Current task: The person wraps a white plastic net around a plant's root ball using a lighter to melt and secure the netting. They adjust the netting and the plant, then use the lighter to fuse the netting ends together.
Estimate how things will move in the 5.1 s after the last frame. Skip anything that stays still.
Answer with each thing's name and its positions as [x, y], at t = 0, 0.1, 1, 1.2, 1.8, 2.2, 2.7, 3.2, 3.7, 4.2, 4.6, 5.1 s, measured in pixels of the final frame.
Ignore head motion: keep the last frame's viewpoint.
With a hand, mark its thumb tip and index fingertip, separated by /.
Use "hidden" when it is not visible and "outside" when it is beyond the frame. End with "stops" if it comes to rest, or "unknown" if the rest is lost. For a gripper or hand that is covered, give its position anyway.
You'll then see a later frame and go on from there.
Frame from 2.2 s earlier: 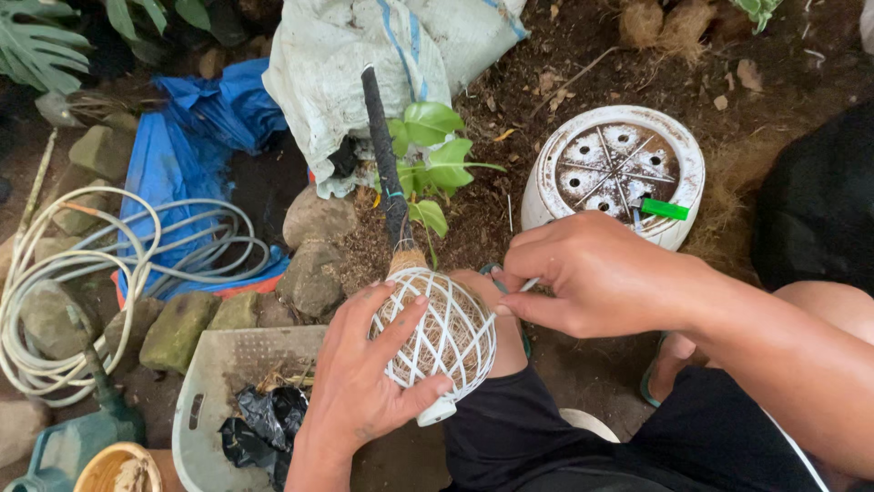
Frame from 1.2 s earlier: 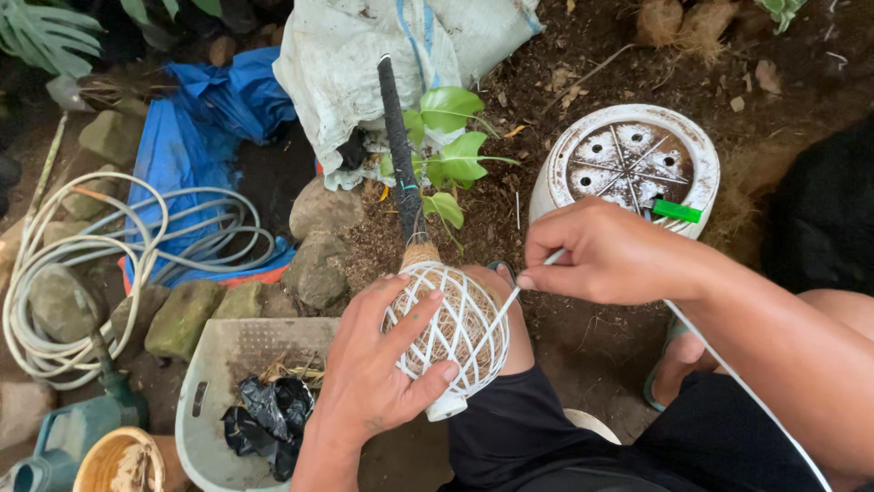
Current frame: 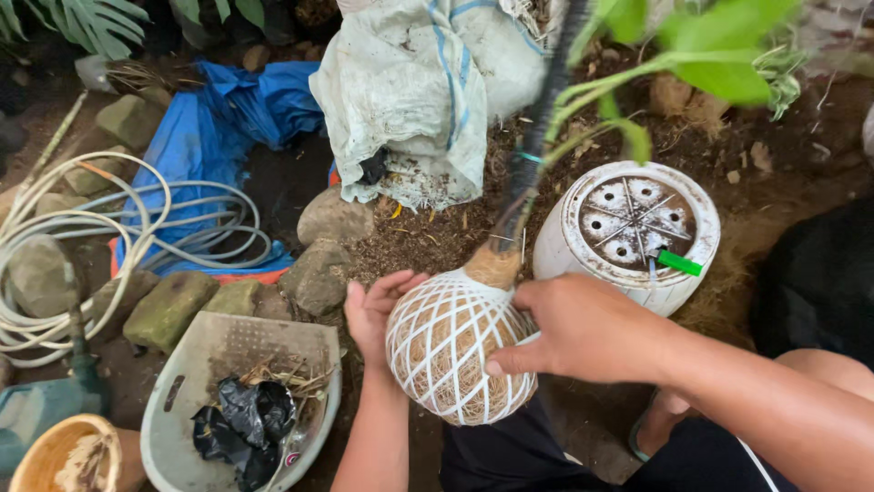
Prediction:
monstera plant with netted root ball and pole: [457, 342] [463, 339] [472, 342] [477, 337] [470, 339] [458, 334] [468, 323] [457, 350] [455, 346] [445, 352] [484, 356] [431, 296]
white plastic strap: [754, 462] [763, 470] [715, 453] [508, 421] [677, 412] [654, 382] [664, 420] [682, 417] [656, 391] [581, 379] [618, 372] [769, 440]
left hand: [348, 285]/[407, 278] [363, 273]/[417, 270] [514, 411]/[444, 320] [511, 406]/[444, 318] [492, 415]/[439, 315] [347, 343]/[416, 280] [505, 384]/[435, 276] [468, 407]/[420, 303] [468, 402]/[418, 305] [395, 368]/[398, 306] [469, 355]/[445, 284] [480, 339]/[468, 285]
right hand: [496, 370]/[529, 322] [493, 380]/[537, 326] [522, 378]/[545, 362] [535, 441]/[568, 435] [521, 338]/[532, 337] [524, 310]/[536, 317] [485, 338]/[503, 329] [509, 328]/[518, 322] [502, 308]/[505, 305] [476, 308]/[493, 304] [504, 307]/[520, 302] [532, 292]/[541, 283]

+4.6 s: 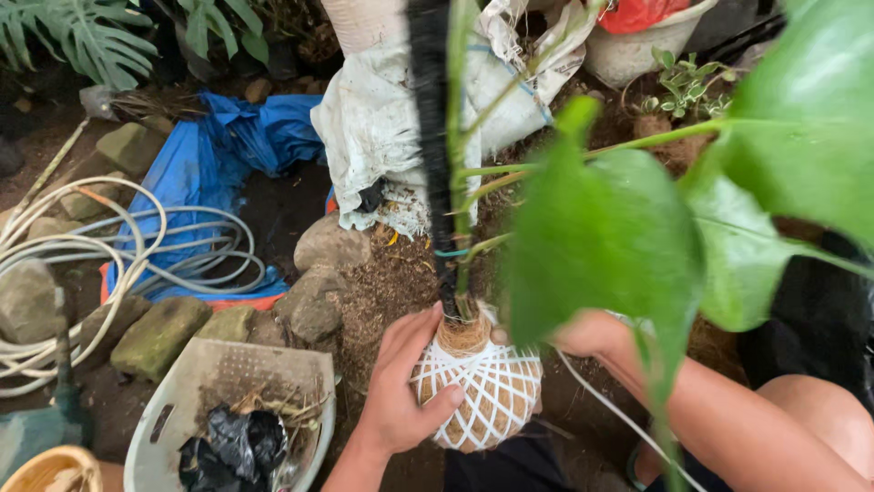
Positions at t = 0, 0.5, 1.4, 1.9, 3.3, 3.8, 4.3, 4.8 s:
monstera plant with netted root ball and pole: [475, 383] [426, 324] [453, 327] [490, 366] [484, 359] [498, 373] [491, 330] [465, 334]
white plastic strap: [601, 400] [741, 467] [717, 478] [639, 414] [681, 478] [630, 386] outside outside
left hand: [462, 381]/[440, 313] [472, 366]/[461, 314] [460, 362]/[462, 313] [448, 371]/[460, 328] [462, 361]/[468, 333] [447, 363]/[457, 352] [442, 362]/[445, 342] [441, 361]/[442, 333]
right hand: [495, 336]/[510, 331] [521, 323]/[529, 314] [522, 297]/[522, 284] [523, 299]/[519, 285] [555, 395]/[558, 391] [618, 334]/[606, 331] [756, 247]/[769, 233] [664, 288]/[677, 261]

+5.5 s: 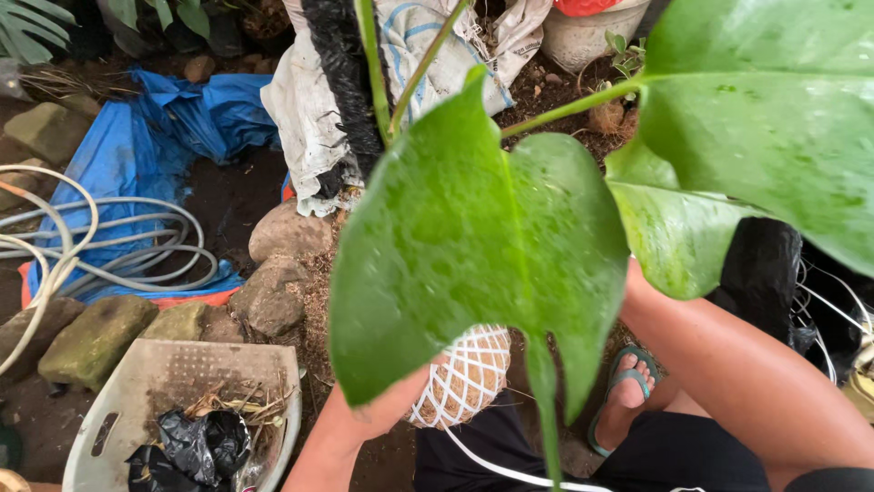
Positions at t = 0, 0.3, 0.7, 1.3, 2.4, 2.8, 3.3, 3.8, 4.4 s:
monstera plant with netted root ball and pole: [462, 369] [456, 358] [445, 381] [459, 345] stops
white plastic strap: [505, 471] [528, 462] [520, 472] [565, 458] [561, 438] stops
green lighter: hidden hidden hidden [555, 301] [540, 292] stops
left hand: [434, 358]/[441, 335] [422, 361]/[432, 358] [427, 360]/[427, 343] [428, 346]/[438, 340] [419, 349]/[433, 340] [420, 347]/[433, 340] [424, 342]/[435, 332] stops
right hand: [533, 289]/[508, 259] [523, 302]/[497, 272] [533, 281]/[507, 255] [565, 257]/[526, 274] [542, 260]/[528, 288] stops

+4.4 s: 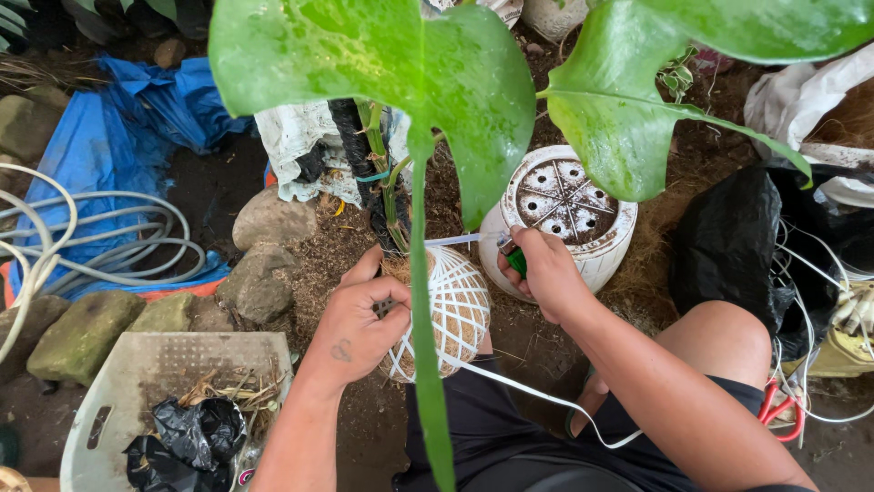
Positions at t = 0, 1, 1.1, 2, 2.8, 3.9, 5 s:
white plastic strap: [546, 396] [550, 391] [550, 391] [551, 394] [556, 401] [524, 394] [516, 403]
green lighter: [515, 258] [515, 256] [515, 257] [514, 259] hidden hidden [559, 242]
translucent glue stick: [457, 239] [453, 241] [453, 240] [464, 239] hidden [452, 249] [507, 292]
right hand: [517, 229]/[505, 262] [517, 225]/[506, 259] [517, 226]/[506, 261] [518, 228]/[506, 262] [589, 203]/[593, 192] [473, 258]/[471, 245] [459, 306]/[456, 293]

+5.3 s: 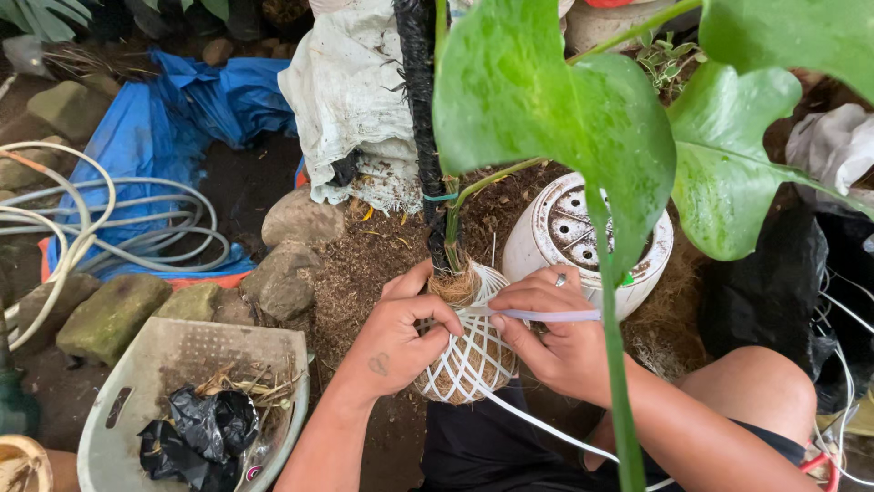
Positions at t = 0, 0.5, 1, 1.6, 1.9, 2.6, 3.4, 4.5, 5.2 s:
white plastic strap: [546, 429] [553, 423] [552, 424] [552, 426] [553, 427] [553, 430] [555, 430] hidden [667, 472]
translucent glue stick: [552, 316] [550, 381] [556, 374] [562, 358] [565, 362] [555, 372] [554, 317] hidden hidden
left hand: [445, 336]/[458, 330] [443, 336]/[457, 329] [444, 337]/[459, 329] [445, 338]/[459, 331] [445, 338]/[460, 330] [446, 338]/[460, 331] [446, 337]/[460, 330] [431, 337]/[444, 316] [447, 341]/[460, 330]
right hand: [497, 322]/[496, 307] [520, 348]/[488, 333] [516, 340]/[487, 328] [515, 331]/[495, 320] [517, 333]/[494, 323] [517, 343]/[489, 325] [502, 323]/[504, 308] [632, 276]/[643, 255] [496, 377]/[498, 368]

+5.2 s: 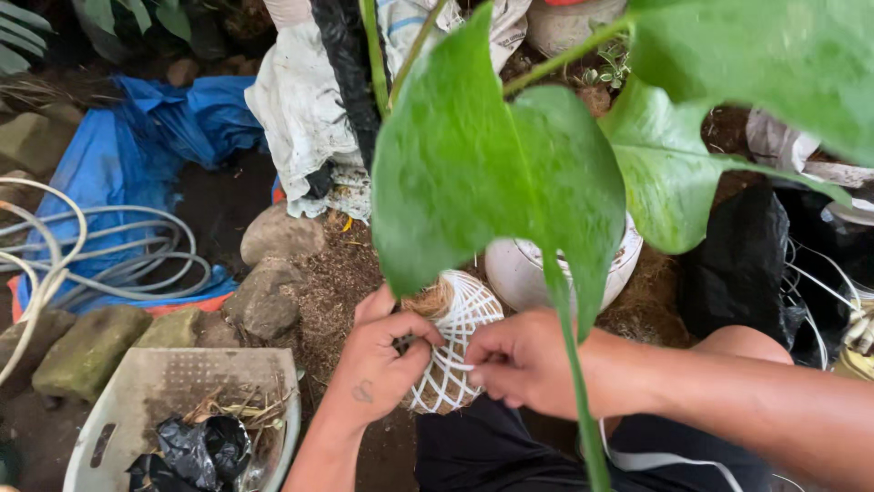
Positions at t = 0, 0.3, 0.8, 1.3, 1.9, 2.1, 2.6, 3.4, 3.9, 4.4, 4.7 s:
monstera plant with netted root ball and pole: [448, 339] [456, 361] [458, 317] [464, 345] [452, 343] [449, 304] [436, 304] [434, 311] [435, 325] [448, 308] [449, 312]
white plastic strap: [642, 459] [659, 418] [692, 459] [517, 297] [517, 290] [690, 453] [646, 409] [623, 394] [555, 376] [541, 383] [554, 381]
left hand: [425, 347]/[437, 335] [441, 351]/[433, 304] [433, 344]/[436, 312] [461, 376]/[446, 329] [455, 371]/[440, 329] [451, 369]/[438, 328] [467, 375]/[460, 341] [425, 345]/[425, 327] [357, 260]/[378, 249] [404, 239]/[413, 209] [428, 283]/[417, 231]
right hand: [469, 380]/[473, 370] [480, 318]/[473, 309] [499, 318]/[497, 316] [495, 316]/[502, 314] [497, 306]/[506, 307] [492, 304]/[494, 298] [507, 260]/[483, 259] [489, 268]/[472, 254] [474, 270]/[482, 274] [502, 263]/[511, 269] [486, 270]/[499, 276]

